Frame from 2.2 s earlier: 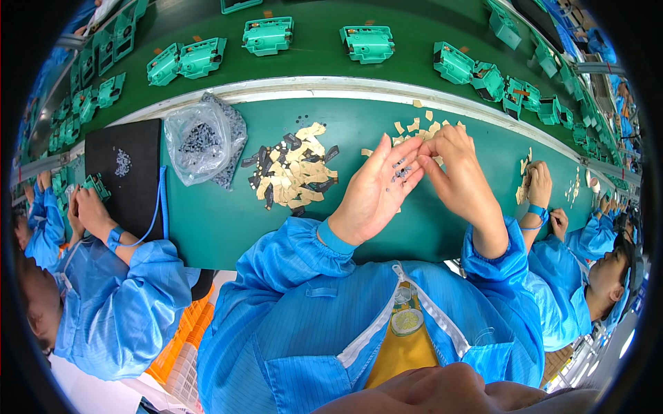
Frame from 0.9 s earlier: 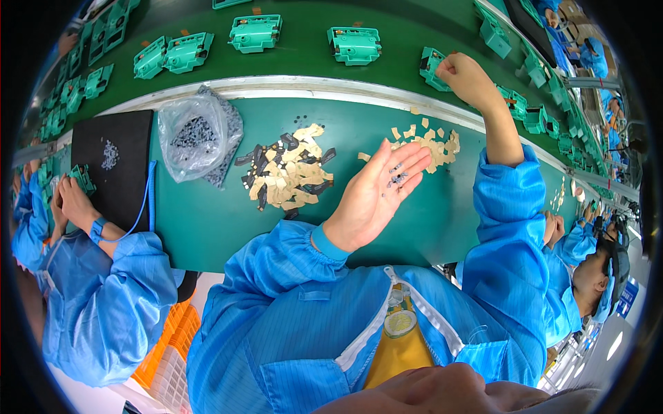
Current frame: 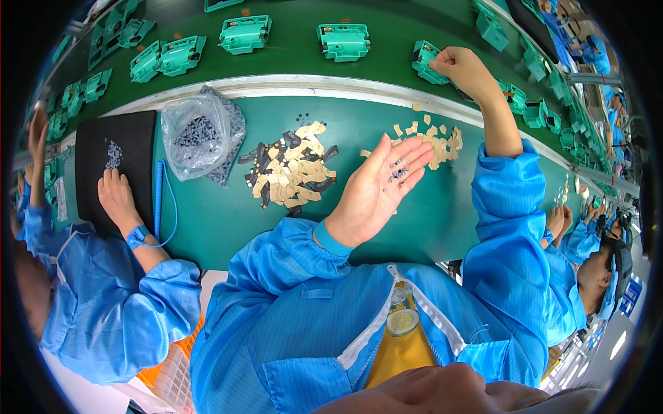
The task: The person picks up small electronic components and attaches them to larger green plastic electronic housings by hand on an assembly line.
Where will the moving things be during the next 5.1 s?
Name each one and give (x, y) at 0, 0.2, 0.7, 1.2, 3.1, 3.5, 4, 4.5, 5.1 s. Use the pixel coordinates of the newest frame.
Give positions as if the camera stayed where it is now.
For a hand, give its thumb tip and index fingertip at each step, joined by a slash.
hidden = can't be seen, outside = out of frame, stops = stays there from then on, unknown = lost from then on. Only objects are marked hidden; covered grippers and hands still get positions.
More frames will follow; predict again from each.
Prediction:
green plastic housing: (430, 62) (433, 63) (400, 48) stops
green plastic housing: (467, 81) (467, 81) (467, 81) (467, 81) (447, 70) (443, 69) (437, 67) (435, 64) (442, 65)
right hand: (430, 64)/(440, 65) (429, 64)/(440, 65) (421, 180)/(424, 170) (431, 161)/(435, 156) (460, 87)/(464, 88) (457, 81)/(460, 82) (448, 76)/(457, 80) (429, 76)/(442, 79) (421, 172)/(425, 168)

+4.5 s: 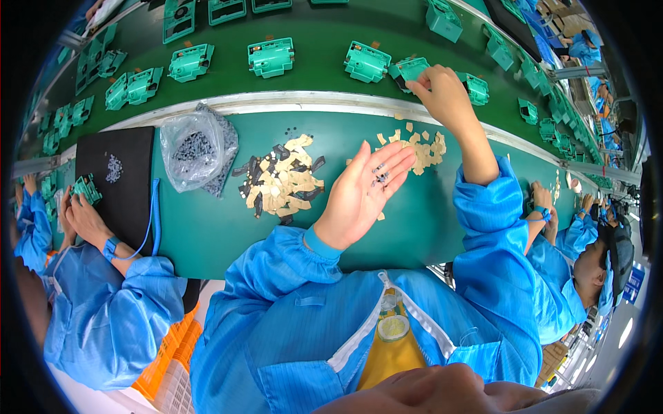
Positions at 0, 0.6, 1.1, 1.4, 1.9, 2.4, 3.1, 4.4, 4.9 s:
handful of small grey components: (380, 176) (392, 185) (393, 187) (393, 187) (389, 187) (387, 186) (389, 185) (388, 185) (385, 180)
green plastic housing: (443, 88) (443, 88) (443, 88) (443, 88) (443, 88) (443, 88) (422, 83) (401, 78) (397, 72)
left hand: (363, 143)/(401, 146) (377, 145)/(419, 153) (384, 151)/(418, 159) (381, 149)/(417, 158) (378, 150)/(411, 161) (375, 150)/(410, 160) (377, 149)/(414, 158) (374, 148)/(413, 156) (368, 144)/(406, 150)
right hand: (409, 86)/(423, 88) (405, 176)/(408, 172) (416, 163)/(421, 160) (415, 164)/(418, 160) (441, 125)/(443, 126) (443, 97)/(444, 97) (439, 92)/(443, 94) (412, 95)/(421, 87) (406, 96)/(419, 92)

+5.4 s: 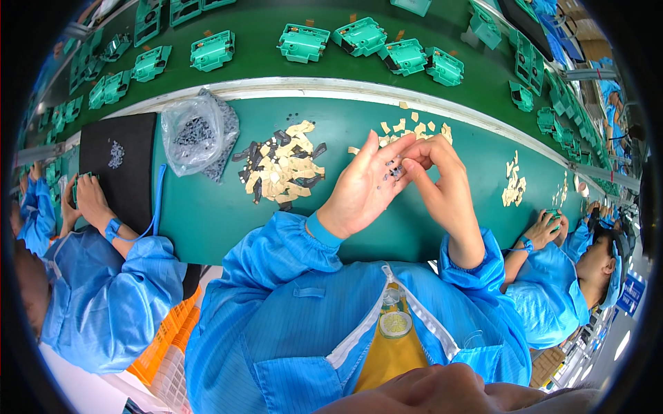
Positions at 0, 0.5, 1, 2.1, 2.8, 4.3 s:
handful of small grey components: (395, 171) (394, 171) (388, 166) hidden hidden (405, 182)
green plastic housing: (444, 67) (444, 67) (444, 67) (421, 61) (415, 59) (421, 47)
left hand: (371, 130)/(419, 138) (371, 131)/(417, 138) (366, 132)/(406, 137) unknown
right hand: (410, 165)/(411, 158) (406, 161)/(408, 156) (400, 158)/(403, 152) (430, 62)/(432, 63) (421, 61)/(425, 59) (415, 173)/(418, 172)

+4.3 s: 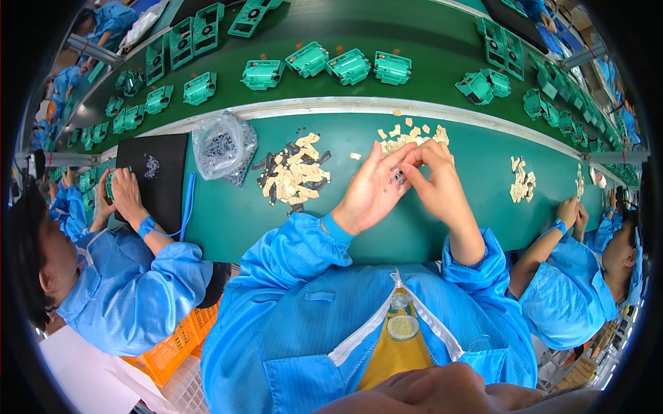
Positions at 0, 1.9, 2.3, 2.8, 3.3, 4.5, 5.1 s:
green plastic housing: (476, 87) (476, 87) (476, 87) (476, 87) (447, 75) (437, 75) (436, 76)
left hand: (374, 141)/(416, 146) (389, 141)/(423, 147) unknown
right hand: (407, 169)/(409, 168) (430, 156)/(432, 152) (478, 101)/(479, 101) (471, 94)/(471, 94) (468, 94)/(469, 93) (459, 92)/(460, 92) (454, 97)/(455, 95)

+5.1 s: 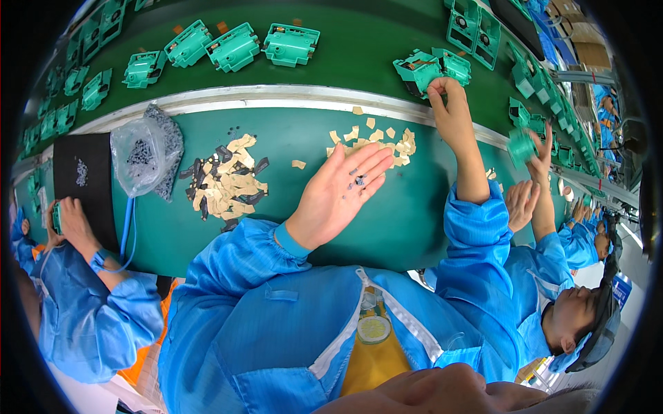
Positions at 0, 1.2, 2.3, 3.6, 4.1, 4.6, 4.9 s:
green plastic housing: (418, 72) (399, 64) (337, 58) stops
green plastic housing: (453, 66) (453, 66) (453, 66) (421, 54) (415, 52) (409, 51) (405, 50)
right hand: (430, 91)/(432, 88) (414, 78)/(417, 75) (388, 177)/(389, 172) (433, 60)/(435, 62) (425, 54)/(427, 59) (419, 53)/(422, 57) (415, 53)/(418, 57)

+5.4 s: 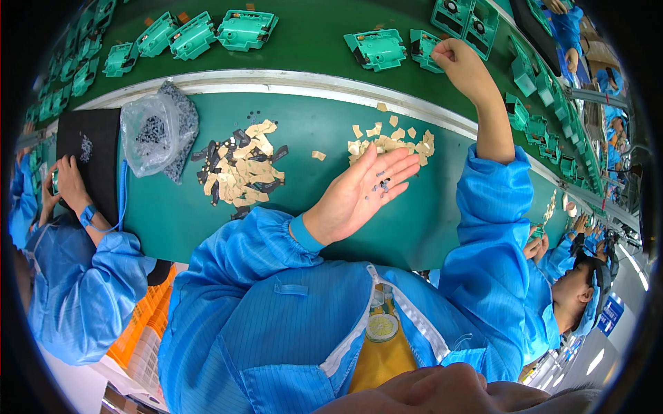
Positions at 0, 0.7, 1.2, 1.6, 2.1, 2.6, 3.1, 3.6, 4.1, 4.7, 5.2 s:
green plastic housing: hidden hidden hidden (486, 110) (486, 110) (486, 110) (486, 110) (486, 110) (470, 93) (466, 90) (461, 87)
right hand: (433, 55)/(437, 54) (425, 52)/(429, 52) (408, 168)/(416, 161) (400, 183)/(403, 180) (420, 170)/(422, 169) (418, 169)/(420, 168) (411, 165)/(414, 166) (495, 127)/(491, 123) (476, 97)/(477, 97) (473, 100)/(473, 103) (468, 99)/(469, 99)

